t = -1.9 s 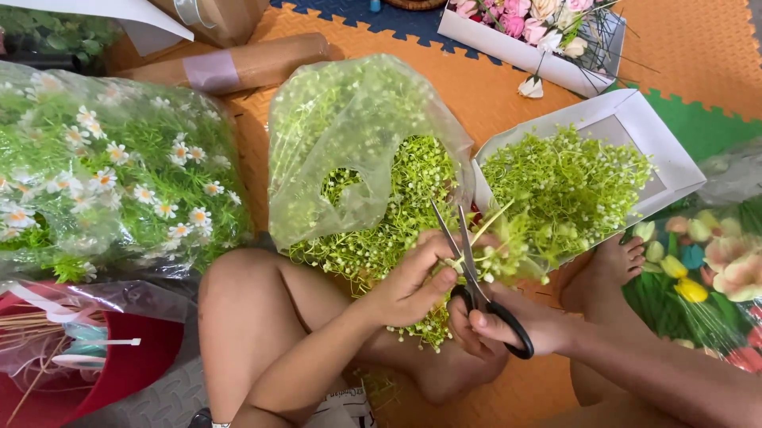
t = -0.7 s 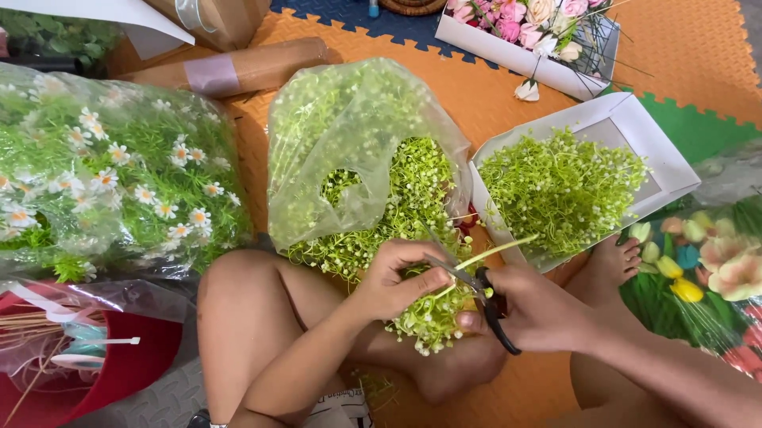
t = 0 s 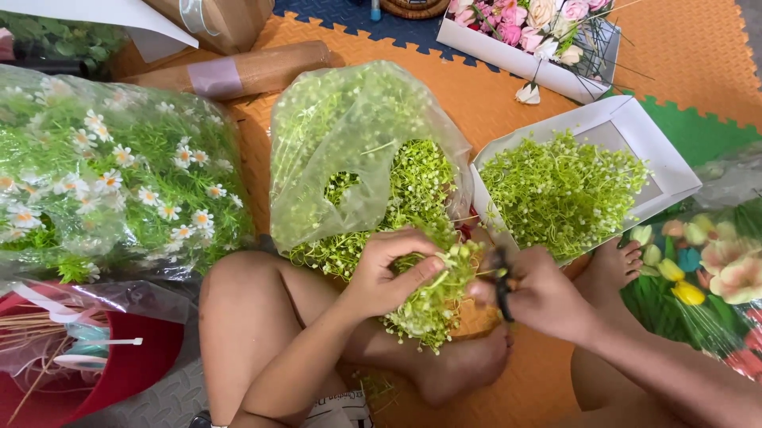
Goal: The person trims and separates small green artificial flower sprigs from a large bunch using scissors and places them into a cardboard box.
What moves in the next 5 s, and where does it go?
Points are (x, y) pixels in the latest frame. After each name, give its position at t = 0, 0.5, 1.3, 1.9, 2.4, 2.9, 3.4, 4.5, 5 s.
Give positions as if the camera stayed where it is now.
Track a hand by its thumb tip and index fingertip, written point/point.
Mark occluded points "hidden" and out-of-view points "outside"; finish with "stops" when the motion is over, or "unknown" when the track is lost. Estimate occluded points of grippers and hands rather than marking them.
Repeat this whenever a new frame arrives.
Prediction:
black-handled scissors: (500, 281) (545, 275) (472, 262) (482, 257) (729, 219) (708, 219) (686, 219) (476, 283) (491, 317)
bunch of green flower sprigs: (438, 285) (440, 287) (434, 285) (437, 274) (583, 216) (593, 233) (501, 245) (476, 210) (433, 300)
left hand: (445, 261)/(446, 268) (458, 279)/(462, 255) (436, 245)/(450, 252) (421, 229)/(441, 229) (195, 191)/(201, 195) (473, 299)/(477, 301) (423, 246)/(427, 260) (452, 260)/(452, 254) (428, 287)/(438, 284)
right hand: (462, 289)/(483, 302) (497, 256)/(490, 245) (452, 283)/(486, 300) (449, 269)/(448, 234) (697, 186)/(686, 192) (756, 220)/(744, 208) (632, 193)/(662, 159) (464, 315)/(482, 334) (488, 364)/(517, 378)

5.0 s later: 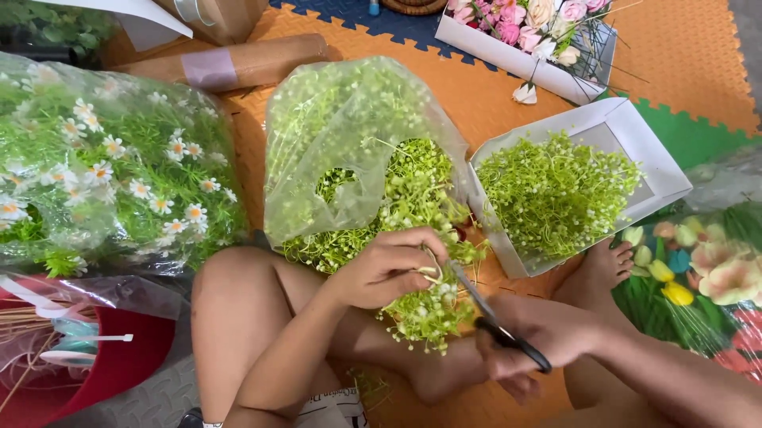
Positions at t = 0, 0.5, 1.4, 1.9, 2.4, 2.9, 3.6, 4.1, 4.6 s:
black-handled scissors: (488, 315) (523, 249) (564, 210) (628, 218) (658, 263) (558, 282) (467, 275) (478, 261) (532, 271)
bunch of green flower sprigs: (431, 297) (455, 272) (448, 261) (507, 263) (468, 235) (464, 275) (397, 234) (426, 222) (462, 278)
left hand: (427, 285)/(435, 281) (417, 233)/(432, 232) (438, 246)/(440, 229) (470, 289)/(483, 259) (418, 248)/(429, 241) (476, 290)/(468, 230) (359, 214)/(382, 219) (433, 252)/(443, 260) (462, 272)/(467, 248)
right hand: (485, 362)/(513, 376) (489, 262)/(480, 224) (501, 220)/(502, 183) (544, 225)/(537, 216) (585, 224)/(571, 215) (494, 259)/(478, 255) (446, 306)/(475, 309) (455, 283)/(473, 314) (477, 255)/(471, 244)

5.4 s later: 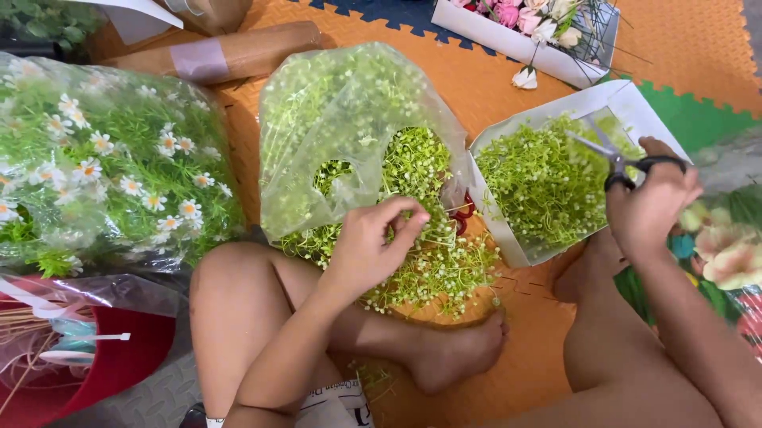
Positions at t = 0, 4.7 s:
black-handled scissors: (619, 160) (494, 242)
right hand: (625, 178)/(637, 139) (513, 244)/(522, 227)

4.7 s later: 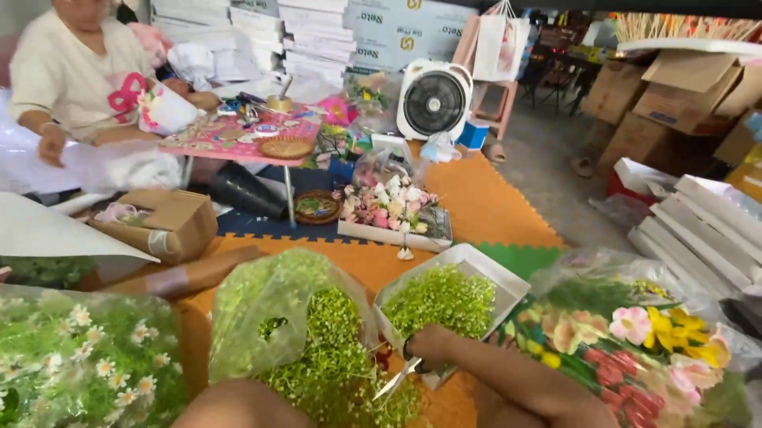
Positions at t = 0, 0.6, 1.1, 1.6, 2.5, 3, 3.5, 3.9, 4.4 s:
black-handled scissors: (405, 371) outside (387, 325) (408, 296) (375, 322) (368, 326) (385, 317) (386, 304) (381, 322)
bunch of green flower sprigs: hidden (339, 414) (355, 315) (325, 306) (349, 335) (319, 322) (343, 351) (348, 346) (325, 321)
right hand: (418, 367)/(421, 352) (389, 419)/(382, 414) (363, 331)/(380, 342) (375, 308)/(374, 303) (361, 358)/(365, 340) (355, 343)/(354, 333) (365, 330)/(357, 318) (361, 337)/(359, 309) (356, 338)/(352, 325)

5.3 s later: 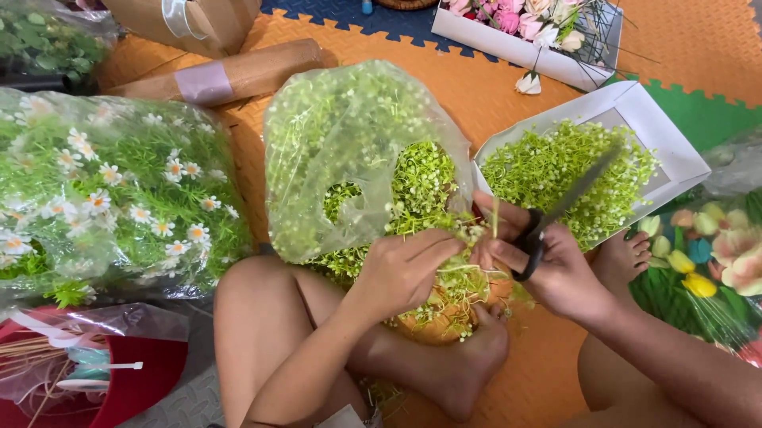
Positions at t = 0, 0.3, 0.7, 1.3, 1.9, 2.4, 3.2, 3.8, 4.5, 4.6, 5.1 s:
black-handled scissors: (550, 219) (568, 240) (583, 227) (466, 276) (476, 272) (471, 275) (467, 271) (469, 268) (591, 218) (584, 260) (485, 280)
bunch of green flower sprigs: (458, 256) (472, 284) (465, 290) (426, 254) (428, 252) (440, 285) (422, 288) (421, 297) (422, 237) (424, 243) (449, 296)
left hand: (428, 250)/(468, 248) (496, 301)/(491, 255) (452, 261)/(467, 270) (409, 238)/(415, 248) (438, 256)/(431, 261) (441, 264)/(436, 276) (432, 253)/(420, 276) (442, 272)/(420, 295) (415, 231)/(426, 233) (421, 232)/(430, 233) (446, 262)/(446, 271)
right hand: (489, 246)/(476, 206) (485, 240)/(485, 228) (512, 219)/(502, 205) (442, 301)/(471, 306) (456, 298)/(477, 307) (448, 303)/(485, 310) (449, 301)/(478, 323) (448, 297)/(486, 320) (564, 256)/(539, 288) (513, 274)/(508, 271) (468, 271)/(457, 252)

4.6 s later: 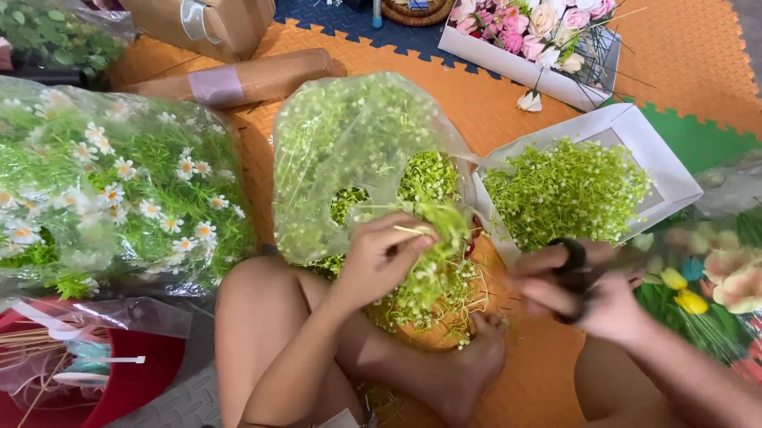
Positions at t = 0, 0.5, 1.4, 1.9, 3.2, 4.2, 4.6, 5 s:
black-handled scissors: (589, 271) (492, 288) (594, 304) (569, 269) (533, 270) (626, 206) (533, 281) (512, 292)
bunch of green flower sprigs: (436, 250) (457, 302) (493, 278) (475, 271) (357, 254) (418, 243) (441, 281) (436, 250)
left hand: (433, 239)/(442, 240) (455, 269)/(454, 278) (436, 265)/(448, 262) (482, 288)/(476, 250) (171, 207)/(188, 227) (359, 235)/(355, 228) (433, 255)/(426, 258) (405, 254)/(405, 248)
right hand: (521, 282)/(515, 280) (476, 279)/(466, 260) (538, 247)/(541, 241) (503, 247)/(506, 245) (492, 273)/(486, 269) (581, 219)/(568, 201) (476, 290)/(468, 246) (481, 311)/(474, 297)

